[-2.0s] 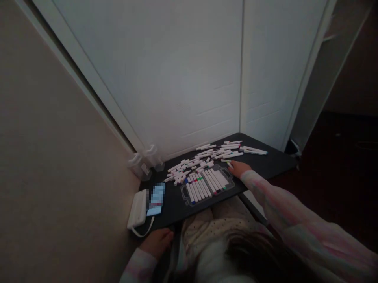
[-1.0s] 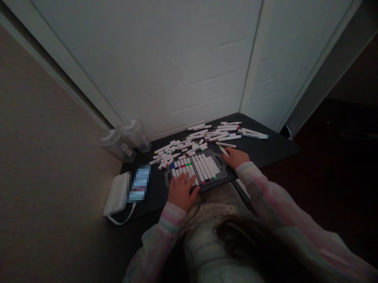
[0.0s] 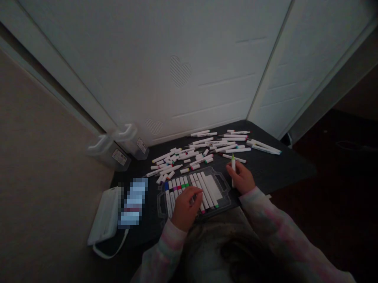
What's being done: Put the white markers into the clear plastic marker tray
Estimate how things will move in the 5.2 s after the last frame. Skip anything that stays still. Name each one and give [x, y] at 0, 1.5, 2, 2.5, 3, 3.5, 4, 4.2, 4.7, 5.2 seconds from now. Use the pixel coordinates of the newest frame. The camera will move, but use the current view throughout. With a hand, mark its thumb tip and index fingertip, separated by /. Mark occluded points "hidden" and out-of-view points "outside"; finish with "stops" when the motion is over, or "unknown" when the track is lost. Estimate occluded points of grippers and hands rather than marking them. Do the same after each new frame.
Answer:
white marker with lime-green tip and band: [233, 169] [229, 163] [230, 163] [231, 165] [243, 198] [226, 270] [220, 261] [218, 258] outside outside
white marker cap: hidden hidden hidden hidden [179, 217] [178, 256] [185, 250] [186, 252] [205, 276] [204, 259]
left hand: [200, 193]/[203, 193] [169, 127]/[166, 119] [188, 160]/[186, 156] [187, 156]/[185, 153] [183, 224]/[179, 214] [170, 256]/[175, 245] [175, 248]/[181, 235] [177, 247]/[184, 238] [197, 267]/[206, 252] [193, 257]/[202, 228]
right hand: [227, 166]/[226, 167] [229, 153]/[227, 152] [227, 155]/[225, 154] [230, 154]/[227, 153] [241, 208]/[228, 211] outside/[196, 266] [214, 280]/[193, 257] [214, 276]/[193, 254] [223, 281]/outside [222, 269]/outside

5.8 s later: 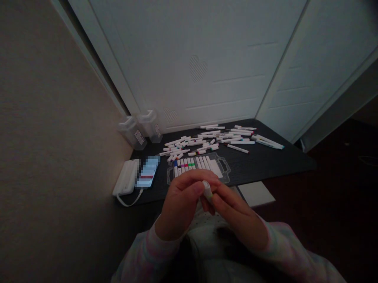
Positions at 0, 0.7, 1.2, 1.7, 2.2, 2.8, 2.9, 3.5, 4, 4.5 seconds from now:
white marker with lime-green tip and band: [210, 197] [230, 191] [246, 190] [251, 194] [235, 187] [230, 185] [229, 185] [224, 173] [219, 157] [215, 150]
white marker cap: [207, 188] [236, 186] [264, 177] [273, 184] [255, 170] [250, 169] [250, 169] [233, 158] [221, 145] [217, 140]
left hand: [204, 184]/[215, 185] [222, 191]/[225, 178] [232, 207]/[228, 218] [232, 209]/[227, 212] [224, 203]/[221, 208] [214, 197]/[213, 210] [213, 196]/[211, 209] [222, 186]/[220, 194] [225, 191]/[217, 172] [214, 176]/[212, 163]
right hand: [211, 198]/[198, 198] [240, 171]/[235, 202] [268, 160]/[259, 187] [279, 168]/[264, 190] [266, 151]/[246, 176] [256, 161]/[245, 168] [257, 160]/[245, 167] [230, 160]/[226, 153] [220, 142]/[217, 143] [216, 138]/[213, 139]

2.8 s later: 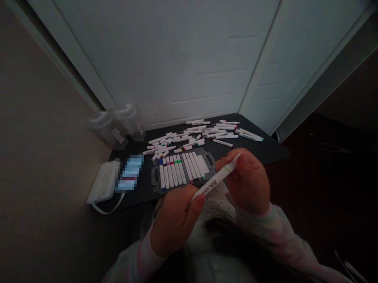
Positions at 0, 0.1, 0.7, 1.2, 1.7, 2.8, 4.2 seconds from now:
white marker with lime-green tip and band: [214, 182] [213, 181] [209, 167] [204, 149] [200, 142] [200, 139] [194, 145]
white marker cap: [233, 164] [233, 163] [217, 153] [206, 140] [203, 136] [200, 132] [193, 141]
left hand: [199, 196]/[198, 209] [198, 195]/[197, 208] [208, 182]/[206, 190] [211, 186]/[203, 168] [201, 172]/[199, 159] [197, 165]/[194, 154] [195, 165]/[200, 160]
right hand: [239, 155]/[228, 163] [240, 154]/[228, 162] [214, 155]/[211, 148] [206, 138]/[202, 139] [202, 133]/[198, 134] [199, 129]/[198, 129] [197, 138]/[192, 138]

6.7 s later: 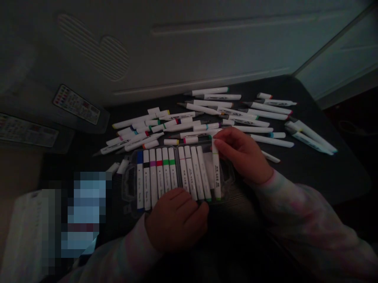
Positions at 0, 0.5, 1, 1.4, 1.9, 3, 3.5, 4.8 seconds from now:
white marker with lime-green tip and band: [216, 169] [209, 168] [210, 170] [210, 170] [211, 171] [210, 169] [212, 176] [182, 166]
white marker cap: [214, 146] [206, 149] [206, 149] [206, 149] [207, 149] [207, 149] [208, 154] [184, 141]
left hand: [206, 213]/[208, 209] [209, 207]/[217, 195] [209, 207]/[218, 196] [207, 214]/[209, 209] [199, 227]/[207, 224] [204, 218]/[209, 217] [205, 214]/[210, 213] [183, 181]/[187, 190]
right hand: [215, 144]/[215, 142] [212, 149]/[207, 145] [223, 142]/[213, 141] [216, 149]/[208, 147] [216, 148]/[207, 146] [210, 151]/[206, 142] [210, 151]/[209, 149] [209, 151]/[203, 150]

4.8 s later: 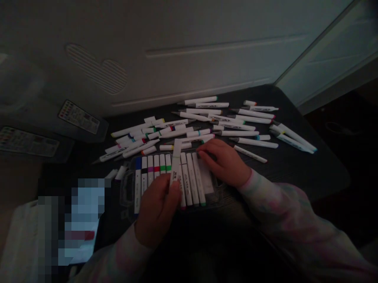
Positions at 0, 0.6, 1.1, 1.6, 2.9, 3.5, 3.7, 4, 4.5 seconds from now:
white marker with lime-green tip and band: [176, 170] [185, 169] stops
white marker cap: [178, 146] [190, 150] [190, 148] [192, 150] [192, 150] [193, 151] [195, 150] [196, 150] [193, 151]
white marker with mint-green end: [199, 179] [201, 179] [216, 165] [209, 175] [211, 173] [211, 176] stops
left hand: [178, 183]/[182, 192] [187, 180]/[192, 181] stops
right hand: [201, 155]/[196, 154] [196, 156]/[195, 156] [216, 139]/[214, 136] [203, 154]/[203, 151] [205, 157]/[204, 150] [205, 162]/[204, 154] [212, 180]/[203, 158] [218, 191]/[203, 162] [210, 181]/[202, 161]

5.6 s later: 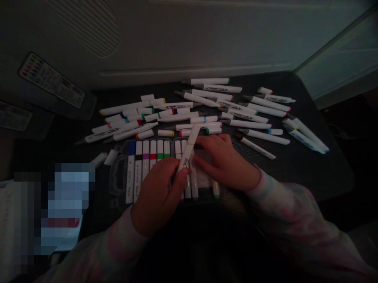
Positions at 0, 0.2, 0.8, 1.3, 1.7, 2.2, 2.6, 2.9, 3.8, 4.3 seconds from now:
white marker with gray end: [194, 175] [194, 175] [193, 172] [208, 162] [208, 169] stops
right hand: [196, 159]/[190, 146] [197, 158]/[190, 145] [194, 162]/[190, 151] [209, 146]/[205, 132] [208, 154]/[200, 142] [207, 156]/[200, 145] [209, 153]/[202, 146] [207, 155]/[200, 146] [210, 178]/[207, 155] [210, 176]/[206, 155]

